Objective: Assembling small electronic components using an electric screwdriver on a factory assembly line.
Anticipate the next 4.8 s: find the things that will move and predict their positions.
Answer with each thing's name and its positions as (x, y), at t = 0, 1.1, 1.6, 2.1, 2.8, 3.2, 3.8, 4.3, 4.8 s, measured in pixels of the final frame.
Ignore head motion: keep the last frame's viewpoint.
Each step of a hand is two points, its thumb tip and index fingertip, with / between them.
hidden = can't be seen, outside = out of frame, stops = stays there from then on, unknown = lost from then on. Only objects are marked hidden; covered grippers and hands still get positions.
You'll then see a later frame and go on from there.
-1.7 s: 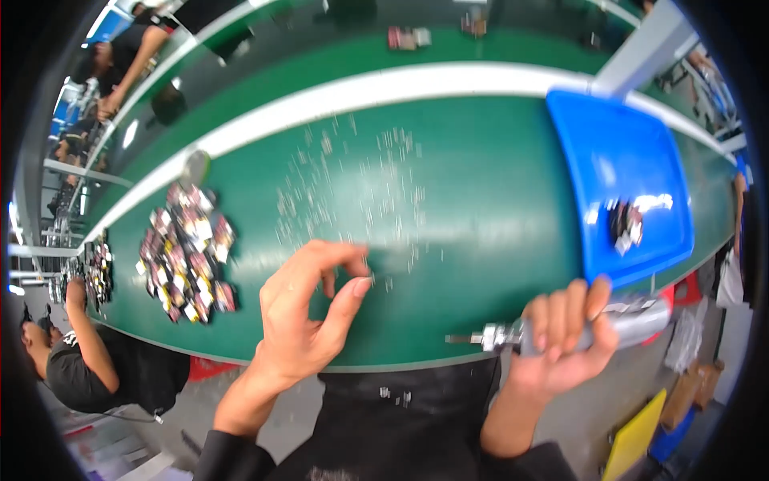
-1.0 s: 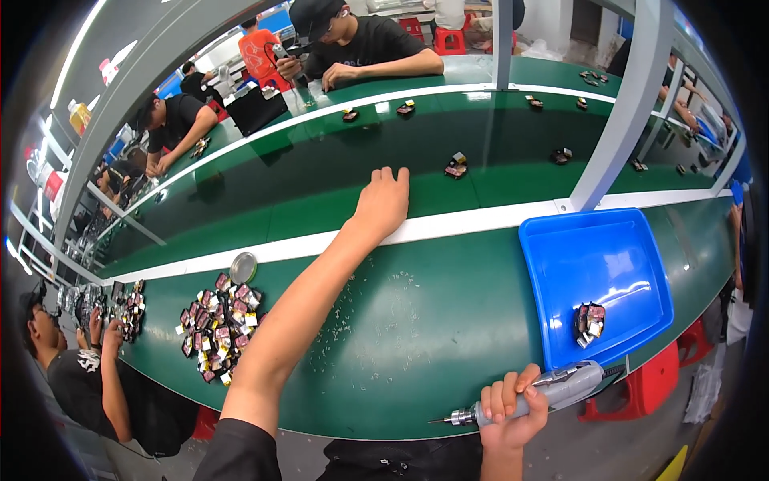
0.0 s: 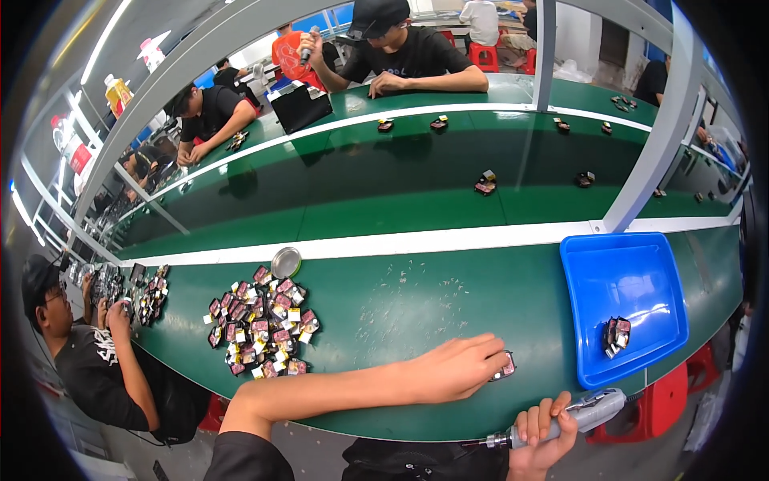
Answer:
grey electric screwdriver: (560, 422) (554, 431) (548, 444) (550, 440) (583, 422) (578, 418) (593, 424) (562, 408) (557, 412)
small black component with pink label: (503, 366) (522, 399) (529, 413) (528, 411) (519, 419) (521, 419) hidden hidden hidden
left hand: (487, 377)/(505, 365) (495, 407)/(512, 396) (494, 427)/(516, 411) (495, 422)/(512, 411) (482, 430)/(500, 418) (482, 433)/(502, 419) (479, 442)/(495, 423) (253, 326)/(252, 301) (357, 308)/(361, 296)
right hand: (567, 407)/(559, 411) (555, 425)/(546, 429) (538, 445)/(530, 445) (532, 443)/(526, 442) (621, 411)/(613, 407) (616, 405)/(605, 410) (588, 433)/(590, 431) (572, 399)/(569, 400) (566, 406)/(561, 407)

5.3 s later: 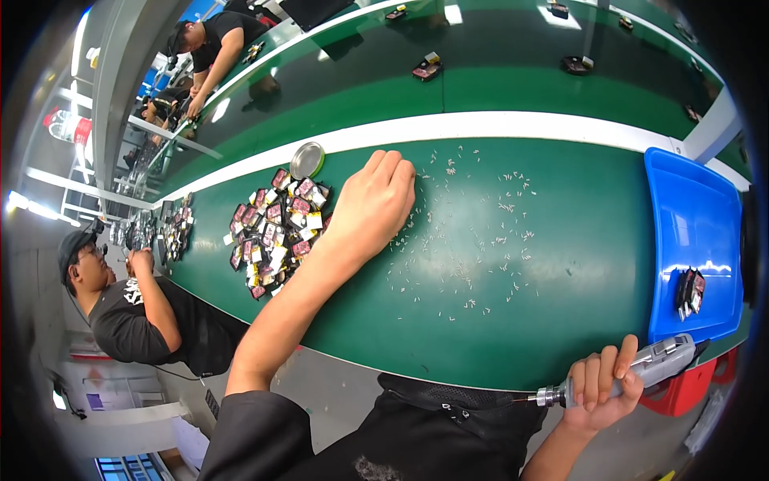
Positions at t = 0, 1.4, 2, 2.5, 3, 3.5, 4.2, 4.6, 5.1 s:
grey electric screwdriver: (619, 374) (609, 402) (626, 381) (616, 374) (621, 377) (613, 403) (584, 411) (633, 423) (629, 394)
small black component with pink label: (428, 67) (428, 67) (428, 67) (381, 75) (444, 103) (601, 354) (596, 372) (578, 376) (568, 364)
tiny silver screw: hidden (508, 386) (525, 368) (513, 370) (517, 381) (511, 404) hidden hidden (561, 371)
left hand: (409, 183)/(410, 177) (506, 377)/(499, 384) (464, 256)/(469, 236) (386, 86)/(362, 72) (418, 120)/(438, 90) (533, 346)/(569, 322) (522, 366)/(550, 355) (513, 374)/(543, 360) (509, 372)/(538, 361)
right hand: (630, 373)/(622, 373) (655, 404)/(654, 391) (654, 367)/(648, 364) (630, 358)/(622, 358) (629, 363)/(620, 363) (615, 398)/(609, 395) (569, 401)/(564, 391) (666, 422)/(653, 418) (671, 394)/(658, 391)

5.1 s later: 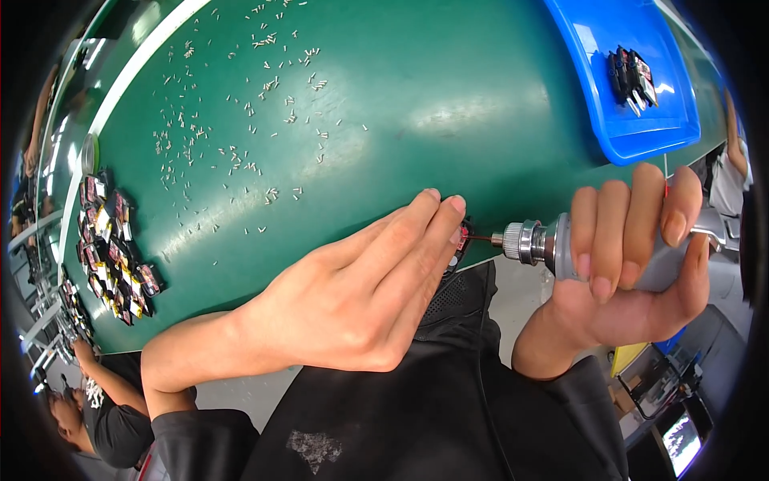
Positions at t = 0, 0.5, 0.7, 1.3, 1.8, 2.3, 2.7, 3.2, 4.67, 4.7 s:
grey electric screwdriver: (625, 247) (652, 270) (636, 262) (578, 178) hidden hidden hidden hidden (581, 171) (581, 171)
small black component with pink label: (460, 242) (448, 261) hidden hidden hidden hidden hidden hidden hidden hidden
left hand: (396, 258)/(429, 227) (397, 265)/(429, 226) (418, 285)/(421, 251) (92, 248)/(74, 239) (256, 110)/(235, 92) (273, 110)/(253, 102) (240, 136)/(221, 120) (260, 137)/(242, 124) (228, 126)/(231, 66) (229, 126)/(233, 68)
right hand: (707, 241)/(678, 235) (673, 248)/(641, 240) (633, 316)/(627, 280) (624, 183)/(597, 163) (614, 151)/(590, 138) (620, 160)/(596, 146) (618, 168)/(599, 151) (606, 168)/(600, 154) (605, 166)/(594, 148) (606, 167)/(594, 148)

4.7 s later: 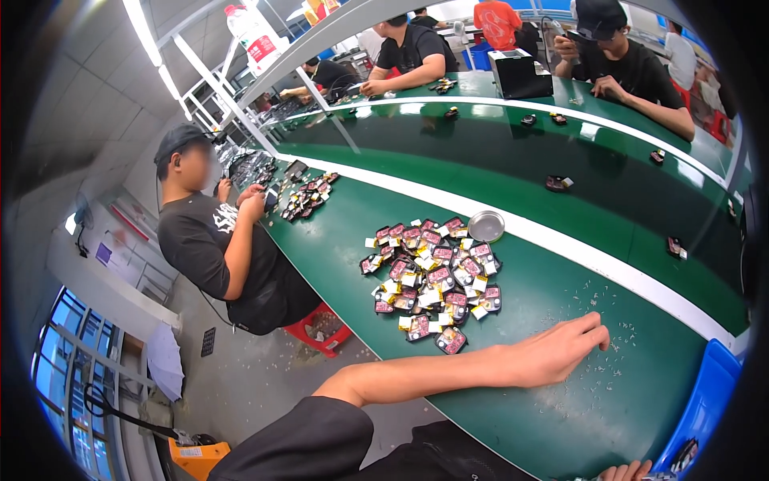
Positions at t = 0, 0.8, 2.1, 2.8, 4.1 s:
grey electric screwdriver: (631, 478) outside outside outside (629, 466)
left hand: (571, 356)/(601, 345) (554, 395)/(562, 379) (566, 372)/(583, 364) (581, 405)/(590, 403) (578, 421)/(580, 419)
right hand: (639, 480)/(642, 472) outside/(642, 474) outside/(643, 474) outside (659, 468)/(665, 456)

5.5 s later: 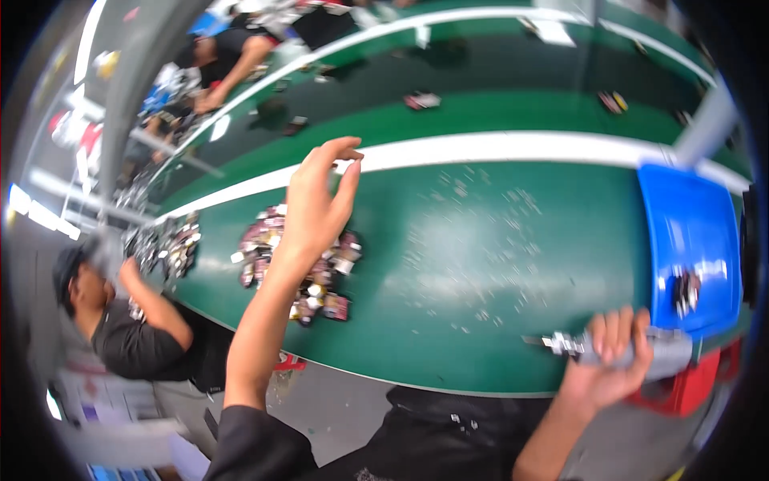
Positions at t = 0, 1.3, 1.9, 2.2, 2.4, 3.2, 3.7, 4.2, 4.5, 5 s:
grey electric screwdriver: (625, 350) (616, 373) (591, 410) (588, 413) (590, 412) (632, 385) (619, 378) (652, 387) (638, 370) (621, 370)
small black component with pink label: (296, 125) (552, 340) (564, 362) (570, 364) (570, 365) (558, 368) (556, 368) (362, 296) (275, 254) hidden
tiny silver screw: (525, 339) hidden hidden hidden hidden (561, 370) hidden hidden hidden hidden
left hand: (351, 165)/(350, 142) (495, 334)/(533, 317) (518, 367)/(551, 346) (523, 365)/(547, 353) (525, 372)/(547, 361) (507, 372)/(539, 361) (520, 375)/(536, 363) (500, 391)/(529, 368) (288, 263)/(278, 238) (399, 214)/(402, 199)
right hand: (646, 330)/(643, 324) (630, 364)/(622, 363) (579, 415)/(572, 412) (566, 410)/(557, 403) (569, 408)/(559, 402) (672, 386)/(663, 381) (644, 389)/(635, 387) (653, 412)/(656, 392) (655, 355)/(649, 361) (634, 359)/(625, 365)

